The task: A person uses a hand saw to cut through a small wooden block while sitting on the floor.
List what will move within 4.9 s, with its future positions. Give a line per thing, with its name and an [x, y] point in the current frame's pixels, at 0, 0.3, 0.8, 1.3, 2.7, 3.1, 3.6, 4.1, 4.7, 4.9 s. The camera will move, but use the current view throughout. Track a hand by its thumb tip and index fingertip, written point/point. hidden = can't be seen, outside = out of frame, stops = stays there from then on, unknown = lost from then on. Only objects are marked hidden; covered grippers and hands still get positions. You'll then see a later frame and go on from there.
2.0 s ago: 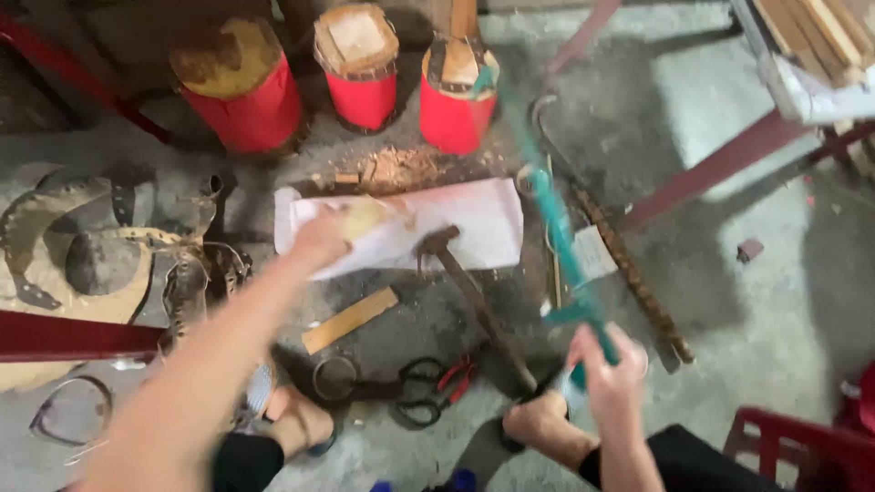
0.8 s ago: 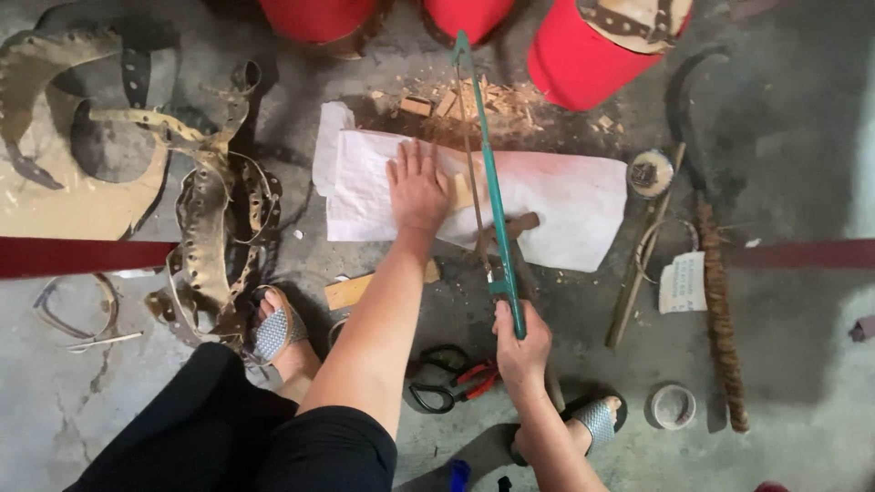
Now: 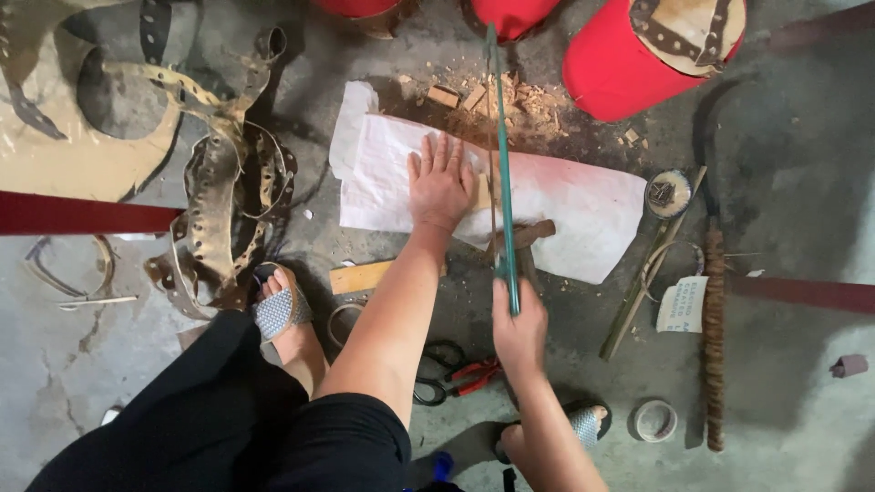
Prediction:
green hacksaw: [502, 171] [505, 182] [502, 177] [501, 185] [504, 208] [507, 207] [507, 203] [508, 199] [507, 213] [497, 159]
right hand: [500, 283]/[498, 303] [501, 295]/[507, 302] [504, 294]/[501, 312] [503, 298]/[504, 318] [505, 329]/[504, 353] [504, 330]/[498, 349] [502, 332]/[502, 344] [506, 321]/[501, 340] [500, 342]/[498, 361] [496, 267]/[494, 292]

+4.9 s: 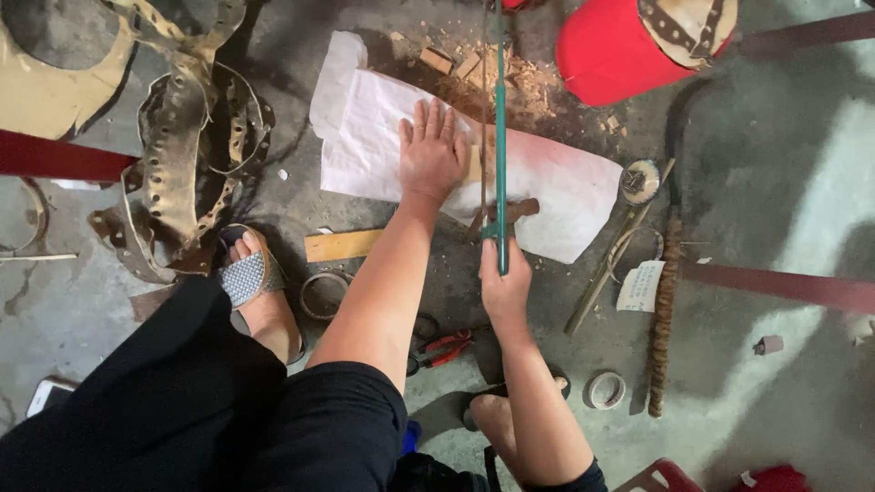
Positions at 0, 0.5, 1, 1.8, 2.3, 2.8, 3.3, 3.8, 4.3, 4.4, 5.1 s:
green hacksaw: [498, 130] [492, 131] [498, 132] [499, 178] [496, 156] [495, 143] [493, 136] [491, 129] [505, 174] [504, 174] [499, 183]
right hand: [488, 241]/[484, 265] [486, 243]/[484, 265] [484, 244]/[485, 262] [491, 299]/[489, 318] [489, 279]/[485, 296] [491, 264]/[483, 279] [488, 250]/[486, 271] [488, 238]/[485, 255] [497, 292]/[487, 319] [498, 291]/[485, 317] [485, 307]/[482, 320]

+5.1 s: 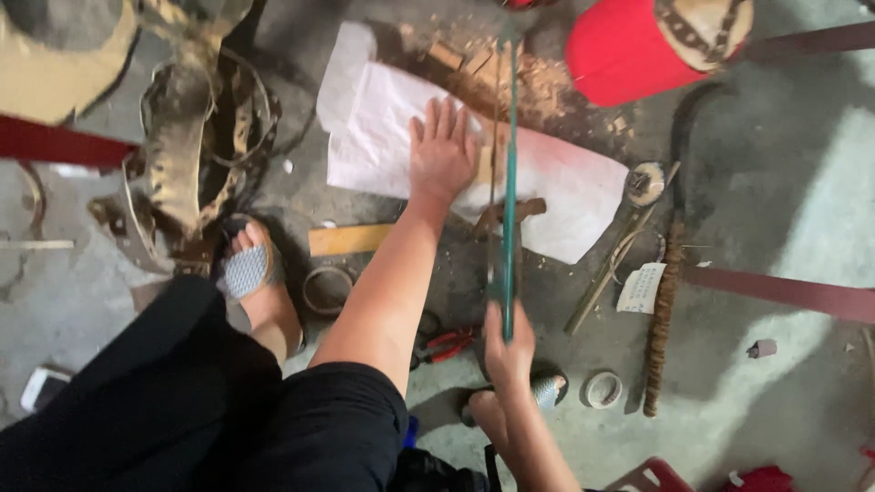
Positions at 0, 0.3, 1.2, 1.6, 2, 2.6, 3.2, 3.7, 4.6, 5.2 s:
green hacksaw: [509, 180] [508, 137] [504, 146] [507, 181] [518, 171] [496, 189] [501, 196] [503, 195] [515, 182] [535, 172]
small wooden block: [480, 165] [481, 164] [477, 162] [442, 157] stops
wooden-handled claw hammer: [518, 253] [518, 253] [518, 253] [518, 253] [518, 253] [593, 343] [559, 326] [660, 348] [614, 336] [614, 336]
left hand: [474, 135]/[465, 107] [474, 134]/[465, 107] [471, 134]/[462, 108] [498, 162]/[484, 136] [542, 242]/[520, 186] [485, 233]/[475, 185] [486, 233]/[483, 183] [486, 241]/[482, 189] [507, 251]/[506, 202] [492, 187]/[484, 155]
right hand: [492, 305]/[488, 318] [494, 251]/[489, 272] [485, 263]/[485, 284] [482, 264]/[484, 274] [464, 285]/[485, 256] [534, 318]/[560, 298] [524, 343]/[534, 336] [598, 342]/[599, 343] [497, 326]/[516, 282] [491, 302]/[498, 280]

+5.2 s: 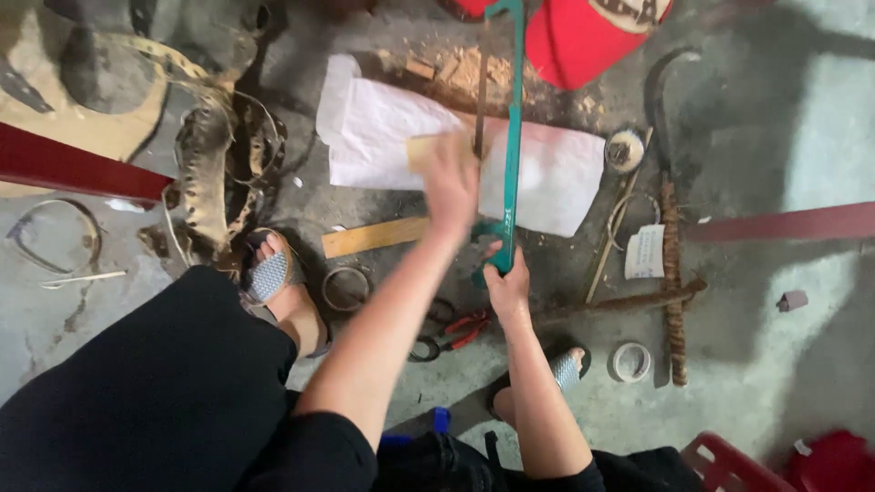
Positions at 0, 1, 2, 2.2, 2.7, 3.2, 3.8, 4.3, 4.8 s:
green hacksaw: [509, 144] [496, 145] [490, 149] [481, 107] [483, 109] [479, 103] [490, 142] [493, 147] [501, 148]
small wooden block: [427, 153] [455, 154] [456, 152] [457, 151] [457, 149] [456, 149] [458, 151] [455, 142] [463, 147]
left hand: [471, 159]/[459, 132] [438, 133]/[429, 109] [437, 130]/[427, 106] [437, 129]/[428, 106] [437, 125]/[427, 105] [436, 127]/[427, 106] [438, 129]/[430, 108] [441, 126]/[437, 110] [452, 127]/[446, 123]
right hand: [491, 268]/[494, 247] [505, 247]/[497, 265] [505, 260]/[498, 279] [489, 199]/[484, 220] [488, 200]/[484, 218] [482, 197]/[476, 215] [494, 262]/[490, 278] [504, 259]/[501, 276] [517, 261]/[510, 284]

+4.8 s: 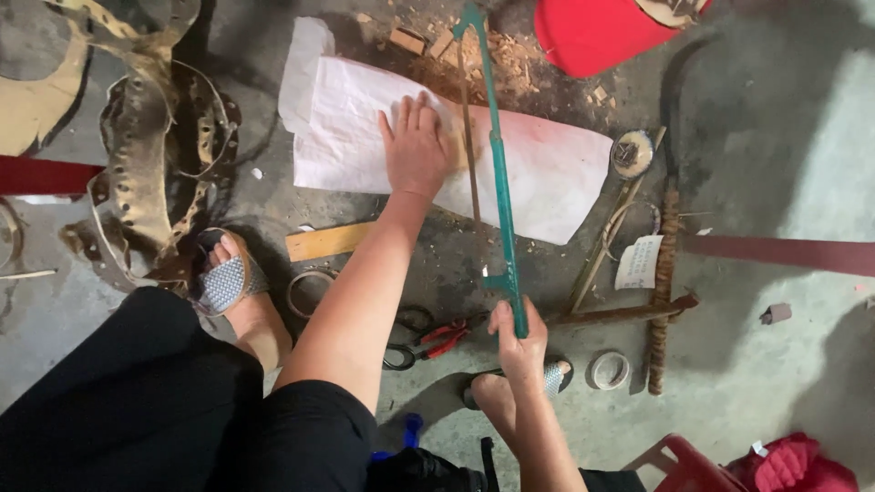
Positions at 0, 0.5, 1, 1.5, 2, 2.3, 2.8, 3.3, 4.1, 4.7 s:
green hacksaw: [496, 167] [489, 117] [481, 116] [477, 105] [478, 103] [485, 171] [486, 176] [482, 139] [485, 174] [480, 131]
left hand: [440, 128]/[433, 121] [442, 124]/[432, 96] stops
right hand: [506, 302]/[495, 325] [490, 228]/[486, 254] [482, 230]/[481, 249] [478, 215]/[483, 237] [484, 210]/[481, 239] [496, 302]/[496, 331] [494, 311]/[491, 327] [490, 264]/[484, 284] [492, 310]/[489, 327] [485, 248]/[479, 268]

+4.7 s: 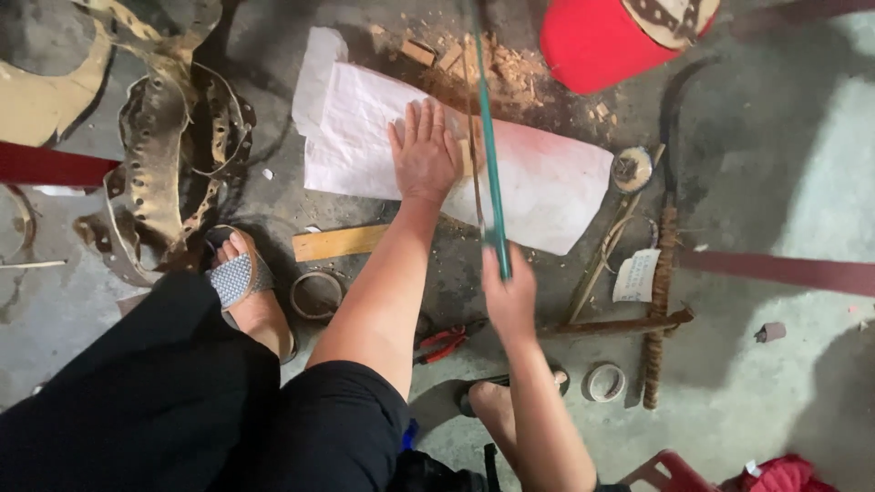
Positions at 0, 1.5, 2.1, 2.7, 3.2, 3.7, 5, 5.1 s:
green hacksaw: [487, 137] [503, 139] [478, 116] [493, 146] [492, 180] [494, 190] [493, 186] [489, 158]
right hand: [487, 250]/[481, 269] [487, 242]/[479, 261] [483, 211]/[489, 234] [499, 259]/[496, 280] [497, 312]/[497, 331] [502, 328]/[503, 347] [499, 322]/[500, 341] [494, 274]/[493, 292]

